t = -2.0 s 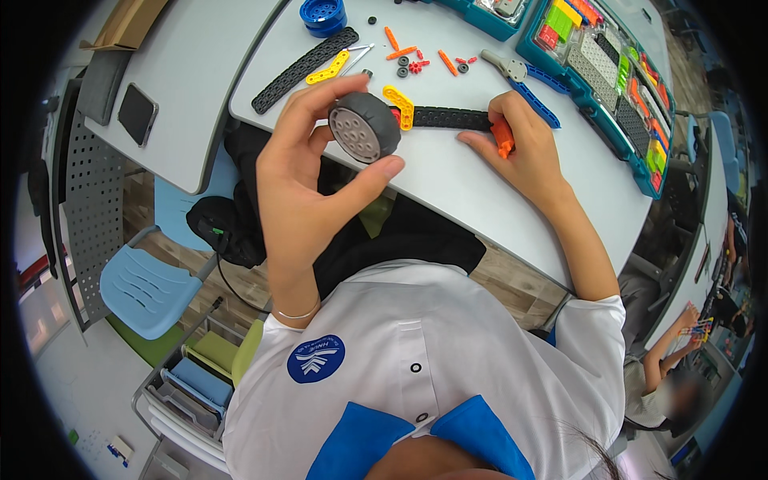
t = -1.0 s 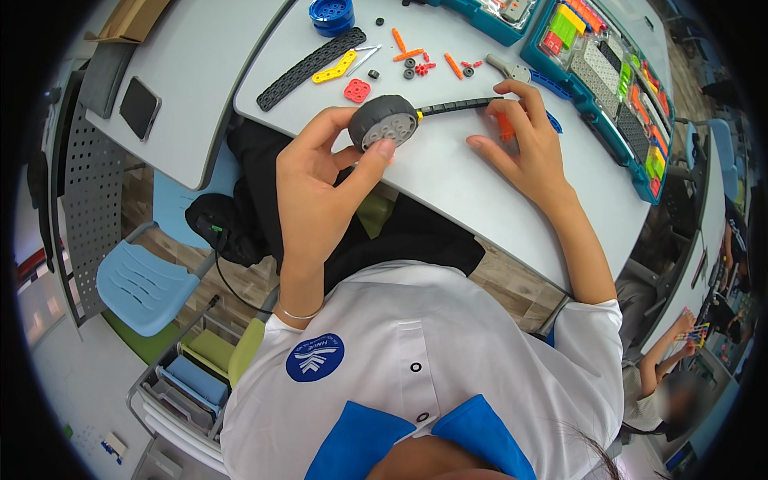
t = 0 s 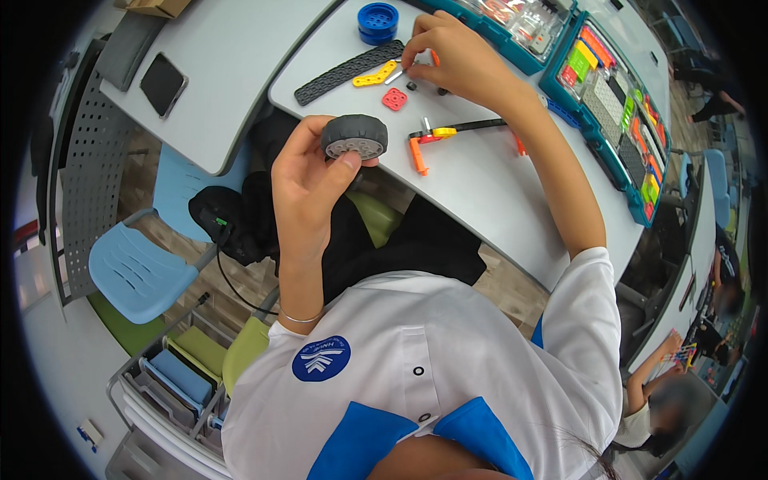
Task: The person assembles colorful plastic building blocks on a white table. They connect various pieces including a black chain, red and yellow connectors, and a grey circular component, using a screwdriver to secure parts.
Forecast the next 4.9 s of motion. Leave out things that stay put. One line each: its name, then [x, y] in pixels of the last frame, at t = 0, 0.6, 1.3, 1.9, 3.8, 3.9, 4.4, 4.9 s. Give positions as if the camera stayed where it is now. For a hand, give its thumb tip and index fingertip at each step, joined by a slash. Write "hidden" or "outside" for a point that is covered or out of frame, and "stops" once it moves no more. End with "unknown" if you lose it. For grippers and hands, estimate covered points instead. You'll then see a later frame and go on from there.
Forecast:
grey wheel with dark tire: [354, 138] [360, 153] [384, 163] [391, 153] [350, 114] stops
long metal axle: [395, 74] [407, 141] [395, 163] hidden [445, 162] [447, 163] [462, 113] [451, 129]
small dark grey spacer ring: [412, 85] [412, 85] [412, 85] [412, 85] [412, 85] [412, 85] [442, 98] [432, 119]
left hand: [354, 155]/[351, 123] [319, 110]/[390, 116] [363, 123]/[409, 142] [358, 121]/[403, 123] [376, 121]/[363, 85] [405, 103]/[406, 77] [435, 94]/[437, 83] [422, 124]/[422, 105]
right hand: [412, 70]/[409, 62] [438, 145]/[429, 134] [420, 187]/[429, 167] [419, 170]/[421, 158] [466, 168]/[475, 160] [467, 169]/[474, 162] [487, 130]/[493, 123] [471, 152]/[479, 145]

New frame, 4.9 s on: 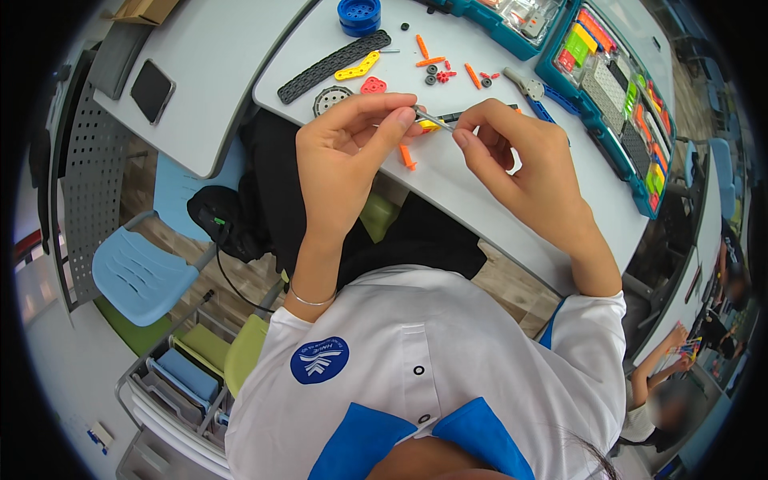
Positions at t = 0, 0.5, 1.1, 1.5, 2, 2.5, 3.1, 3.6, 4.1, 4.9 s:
grey wheel with dark tire: [332, 101] [332, 101] [332, 101] [338, 106] [368, 134] [399, 143] [415, 153] [401, 151] [409, 169] [492, 167]
long metal axle: [436, 121] [403, 167] [409, 212] [397, 199] [423, 137] [424, 148] [430, 151] [408, 140] [443, 167] [486, 204]
small dark grey spacer ring: [416, 112] [380, 149] [403, 98] [415, 73] stops
left hand: [407, 116]/[408, 96] [369, 150]/[368, 132] [421, 70]/[413, 60] [352, 102]/[333, 71] [345, 145]/[366, 101] [389, 166]/[399, 110] [427, 194]/[403, 122] [419, 187]/[372, 121] [432, 217]/[377, 139] [454, 186]/[469, 163]
right hand: [461, 144]/[470, 137] [428, 186]/[442, 183] [440, 218]/[450, 210] [424, 207]/[438, 197] [458, 145]/[457, 136] [456, 157]/[451, 142] [443, 157]/[444, 145] [430, 183]/[436, 128] [434, 184]/[413, 162] [505, 186]/[505, 137]

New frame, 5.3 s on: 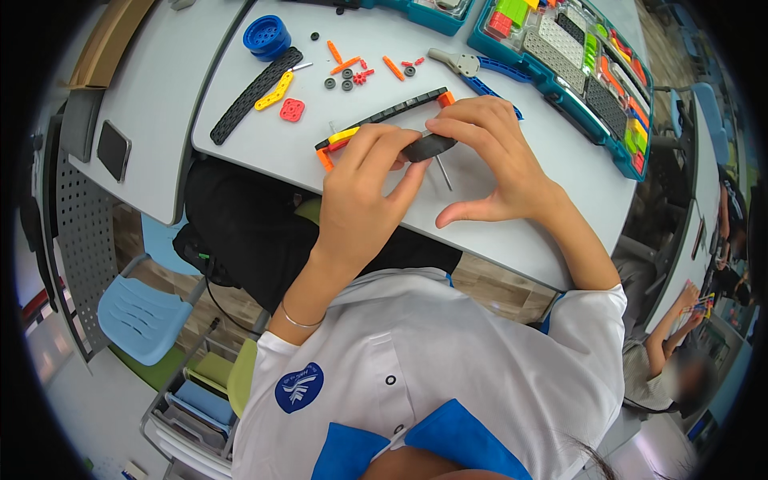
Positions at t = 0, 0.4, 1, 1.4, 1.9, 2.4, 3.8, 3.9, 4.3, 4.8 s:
grey wheel with dark tire: [428, 146] [432, 165] [433, 226] [438, 302] [400, 242] [399, 233] [440, 164] [478, 98] [496, 112] hidden
long metal axle: [444, 174] [443, 188] [417, 215] [407, 244] [284, 130] [298, 129] [304, 125] stops
left hand: [419, 164]/[415, 137] [425, 187]/[431, 142] [411, 197]/[405, 190] [391, 205]/[393, 208] [276, 141]/[272, 143] [291, 149]/[284, 140] [326, 182]/[297, 155] [324, 149]/[313, 124] [330, 140]/[328, 136] [331, 133]/[328, 128]
right hand: [440, 211]/[433, 129] [433, 211]/[436, 149] [423, 250]/[431, 211] [442, 322]/[435, 279] [408, 259]/[410, 228] [405, 248]/[408, 219] [440, 180]/[450, 142] [478, 105]/[486, 79] [487, 104]/[485, 91] [406, 74]/[412, 55]

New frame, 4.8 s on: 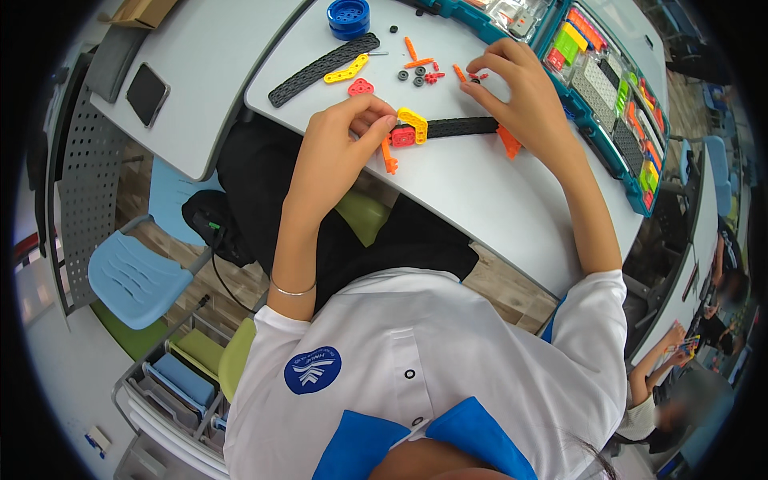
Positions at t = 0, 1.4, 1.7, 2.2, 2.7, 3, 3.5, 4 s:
black beam assembly with orange, red and yellow connectors: [449, 126] [447, 125] [443, 126] [432, 103] [432, 94] [435, 123] [437, 132] [449, 149]
orange connector pin: [460, 73] [424, 143] [421, 139] [419, 132] [418, 125] [391, 112] [392, 99] [408, 110]
left hand: [395, 122]/[389, 118] [407, 146]/[410, 129] [405, 142]/[409, 126] [413, 146]/[416, 130] [399, 123]/[396, 110] [371, 108]/[379, 104] [400, 143]/[392, 100] [410, 161]/[398, 108]
right hand: [469, 85]/[476, 70] [434, 158]/[442, 154] [433, 149]/[435, 142] [429, 145]/[428, 151] [442, 130]/[434, 130] [456, 125]/[448, 99] [461, 147]/[457, 122] [437, 62]/[432, 48]

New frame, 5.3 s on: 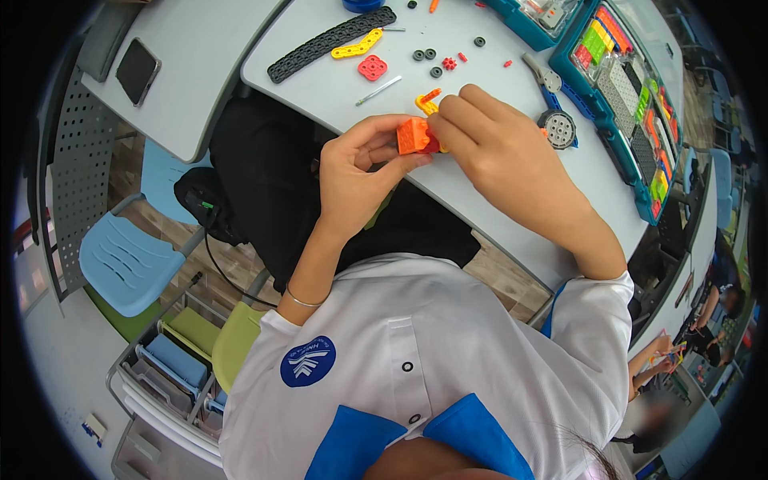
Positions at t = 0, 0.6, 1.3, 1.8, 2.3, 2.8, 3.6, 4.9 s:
black beam assembly with orange, red and yellow connectors: [420, 136] [466, 136] [471, 143] [470, 145] [470, 146] [468, 141] [408, 147] [457, 131]
orange connector pin: [430, 95] [422, 94] [421, 99] [423, 100] [422, 101] [422, 100] [430, 104] [408, 99]
orange connector pin: [433, 6] [433, 6] [433, 6] [430, 5] [451, 31] [490, 88] hidden [403, 152]
right hand: [455, 150]/[452, 135] [492, 110]/[484, 87] [478, 40]/[451, 2] [472, 42]/[444, 5] [465, 39]/[451, 24] [510, 86]/[511, 75] [434, 164]/[436, 150] [504, 141]/[501, 119]

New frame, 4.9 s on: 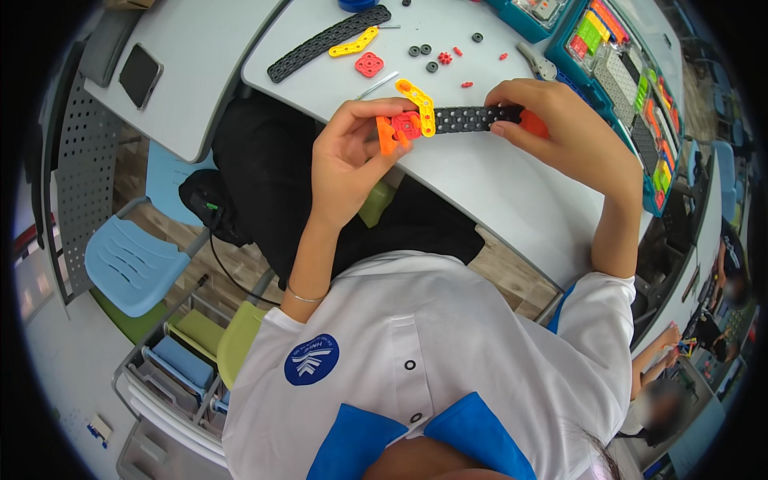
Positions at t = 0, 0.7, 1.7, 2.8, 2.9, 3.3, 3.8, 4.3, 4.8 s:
grey wheel with dark tire: [546, 111] [546, 111] [546, 111] [546, 111] [546, 111] [551, 108] [440, 120] [304, 119] [297, 109]
black beam assembly with orange, red and yellow connectors: [456, 119] [448, 104] [437, 111] [432, 92] [433, 90] [435, 89] [421, 89] stops
long metal axle: [379, 84] [379, 84] [379, 84] [379, 84] [379, 84] [379, 84] [379, 84] [375, 83] [398, 49]
orange connector pin: [406, 89] [398, 80] [385, 92] [386, 111] stops
orange connector pin: [402, 139] [391, 124] [378, 126] [376, 123] [377, 123] [380, 121] [375, 117] stops
left hand: [405, 142]/[399, 109] [391, 125]/[390, 95] [398, 134]/[377, 93] [386, 138]/[371, 98] [385, 135]/[371, 95] [393, 137]/[380, 92] [412, 184]/[408, 113] [300, 123]/[324, 110] [310, 121]/[323, 101]
right hand: [503, 128]/[500, 106] [509, 150]/[495, 90] [498, 160]/[488, 101] [516, 142]/[498, 83] [531, 131]/[520, 80] [548, 129]/[544, 84] [457, 181]/[438, 101] [400, 71]/[398, 60] [431, 51]/[427, 44]

